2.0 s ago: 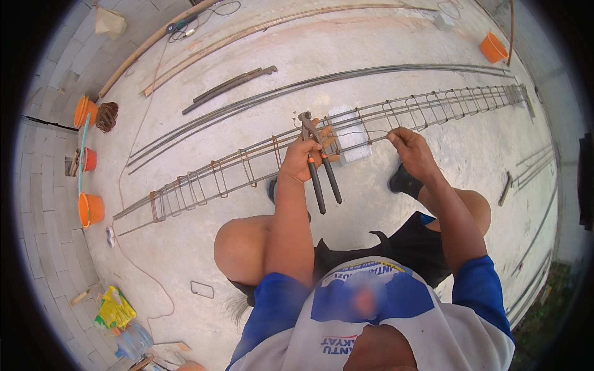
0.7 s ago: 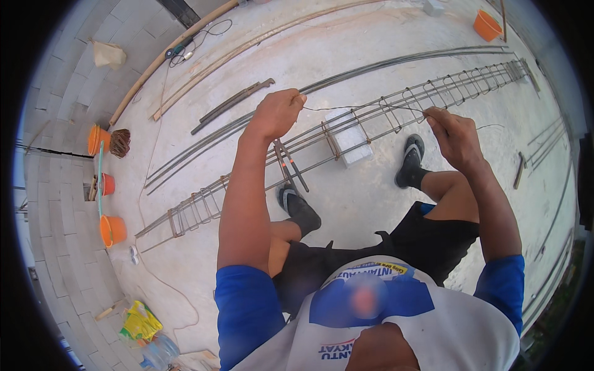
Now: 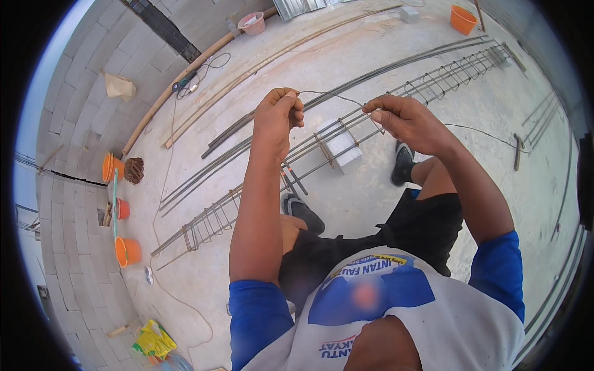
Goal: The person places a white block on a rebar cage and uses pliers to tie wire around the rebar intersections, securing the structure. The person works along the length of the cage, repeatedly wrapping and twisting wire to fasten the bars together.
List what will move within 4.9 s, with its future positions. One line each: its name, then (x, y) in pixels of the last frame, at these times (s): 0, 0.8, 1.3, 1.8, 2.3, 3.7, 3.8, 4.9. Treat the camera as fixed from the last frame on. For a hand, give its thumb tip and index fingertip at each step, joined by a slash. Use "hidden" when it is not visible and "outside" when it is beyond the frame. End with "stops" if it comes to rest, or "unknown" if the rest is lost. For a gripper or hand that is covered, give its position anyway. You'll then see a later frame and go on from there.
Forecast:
thin tie wire: (357, 103) (316, 111) (332, 134) (320, 134) (315, 133) stops
left hand: (291, 92)/(295, 94) (297, 114)/(298, 117) (313, 134)/(312, 137) (316, 133)/(315, 142) (311, 130)/(313, 132) (316, 147)/(315, 145) (314, 147)/(314, 144) (314, 137)/(311, 136)
right hand: (376, 116)/(370, 110) (336, 118)/(332, 112) (342, 143)/(342, 142) (327, 143)/(328, 143) (323, 144)/(327, 147) (326, 146)/(329, 147) (325, 145)/(328, 146) (320, 143)/(324, 145)

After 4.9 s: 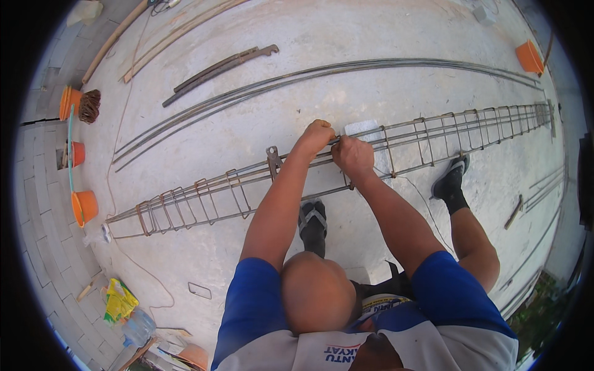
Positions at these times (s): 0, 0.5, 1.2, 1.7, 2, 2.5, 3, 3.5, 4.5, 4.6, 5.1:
black-handled pliers with orange bands: (276, 168) (276, 168) (276, 168) (276, 168) (276, 168) (280, 182) (288, 193) (350, 188) (360, 105) (357, 103) (360, 110)
thin tie wire: (338, 140) (338, 137) (361, 85) (391, 116) (377, 119) (378, 104) (378, 104) (378, 104) (378, 104) (378, 104) (331, 112)
left hand: (334, 136)/(328, 126) (336, 136)/(332, 128) (332, 144)/(329, 125) (340, 138)/(326, 127) (332, 138)/(321, 128) (282, 170)/(269, 163) (286, 190)/(289, 181) (298, 182)/(297, 166) (342, 144)/(340, 137) stops
right hand: (339, 146)/(344, 149) (339, 146)/(344, 149) (335, 129)/(338, 129) (353, 132)/(354, 130) (332, 137)/(335, 127) (317, 232)/(321, 207) (289, 220)/(297, 183) (356, 196)/(359, 193) (380, 104)/(353, 94) (375, 102)/(350, 93) (373, 103)/(372, 104)

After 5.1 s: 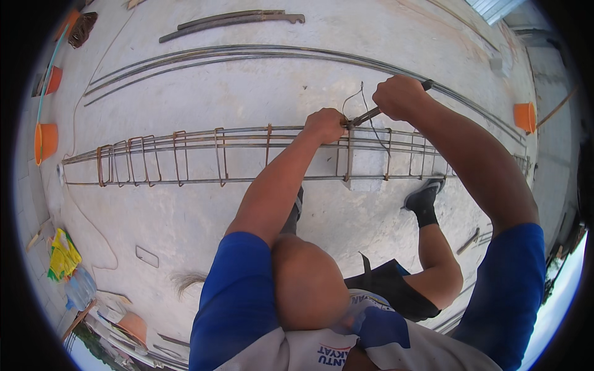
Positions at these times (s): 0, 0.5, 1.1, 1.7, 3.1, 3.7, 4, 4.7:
black-handled pliers with orange bands: (382, 108) (384, 118) (383, 109) (394, 122) (392, 115) (390, 121) (391, 124) (396, 138)
thin tie wire: (363, 100) (405, 84) (356, 68) hidden hidden (439, 72) (444, 82) (434, 174)
left hand: (347, 134)/(343, 126) (369, 133)/(360, 112) (384, 126)/(375, 115) (398, 129)/(387, 110) (401, 118)/(393, 107) (394, 124)/(390, 109) (399, 126)/(390, 104) (312, 137)/(302, 130)
right hand: (394, 106)/(391, 106) (401, 130)/(400, 120) (398, 102)/(393, 91) (403, 132)/(415, 121) (411, 119)/(408, 112) (407, 116)/(406, 108) (403, 125)/(405, 114) (410, 152)/(415, 151)

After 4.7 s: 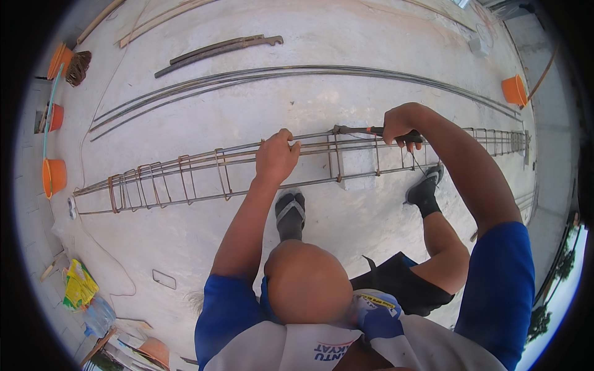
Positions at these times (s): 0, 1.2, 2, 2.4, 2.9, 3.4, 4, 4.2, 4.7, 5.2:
black-handled pliers with orange bands: (374, 132) (377, 142) (378, 218) (374, 215) stops
rectangular steel stirrup: (264, 166) (264, 166) (292, 161) (298, 161) (295, 165) (297, 170) stops
rectangular steel stirrup: (223, 173) (223, 173) (223, 173) (223, 173) (223, 173) (228, 167) (249, 166) (244, 168) stops
rectangular steel stirrup: (187, 179) (187, 179) (187, 179) (187, 179) (187, 179) (187, 179) (187, 179) (187, 179) (193, 170) (207, 167)
left hand: (301, 145)/(292, 141) (368, 145)/(374, 131) (291, 169)/(288, 172) (297, 167)/(293, 171) (287, 166)/(280, 169) (231, 174)/(227, 177) (249, 169)/(244, 172) (240, 169)/(234, 170) (194, 184)/(192, 186) (208, 180)/(207, 182)
right hand: (392, 143)/(398, 141) (400, 148)/(398, 146) (377, 245)/(376, 244) (375, 241)/(374, 241) (374, 237)/(372, 236) stops

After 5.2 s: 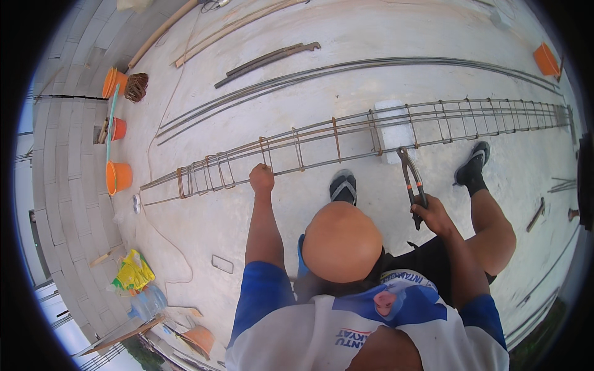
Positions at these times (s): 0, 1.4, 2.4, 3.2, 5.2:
black-handled pliers with orange bands: (412, 183) (466, 133) (410, 133) (391, 123) (416, 136)
left hand: (268, 166)/(266, 168) outside unknown
right hand: (414, 207)/(415, 206) (458, 196)/(458, 183) (409, 153)/(409, 155) (399, 151)/(400, 152) (420, 159)/(419, 155)

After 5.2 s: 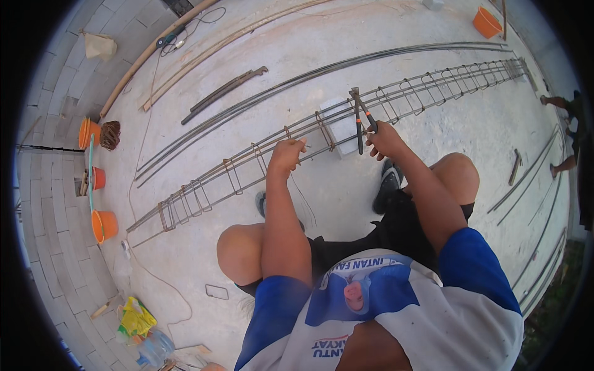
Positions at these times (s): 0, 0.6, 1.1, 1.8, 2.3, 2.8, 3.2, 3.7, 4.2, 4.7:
black-handled pliers with orange bands: (362, 119) (373, 110) stops
thin tie wire: (299, 190) (310, 156) (350, 113) (321, 117) (354, 106) (290, 106) (263, 95) (287, 103) (211, 129) (225, 128)
left hand: (305, 139)/(303, 152) (303, 115)/(310, 125) (347, 130)/(345, 125) (288, 106)/(304, 106) (217, 244)/(222, 242) (350, 241)/(350, 246) (319, 251)/(317, 255) (271, 256)/(270, 257) (194, 137)/(197, 127) (205, 128)/(209, 127)
right hand: (370, 137)/(369, 134) (343, 112)/(342, 107) (352, 88)/(342, 88) (325, 116)/(323, 119) (348, 107)/(348, 108) (268, 132)/(272, 131) (247, 122)/(251, 122) (285, 99)/(287, 101) (219, 126)/(219, 121) (245, 136)/(237, 131)

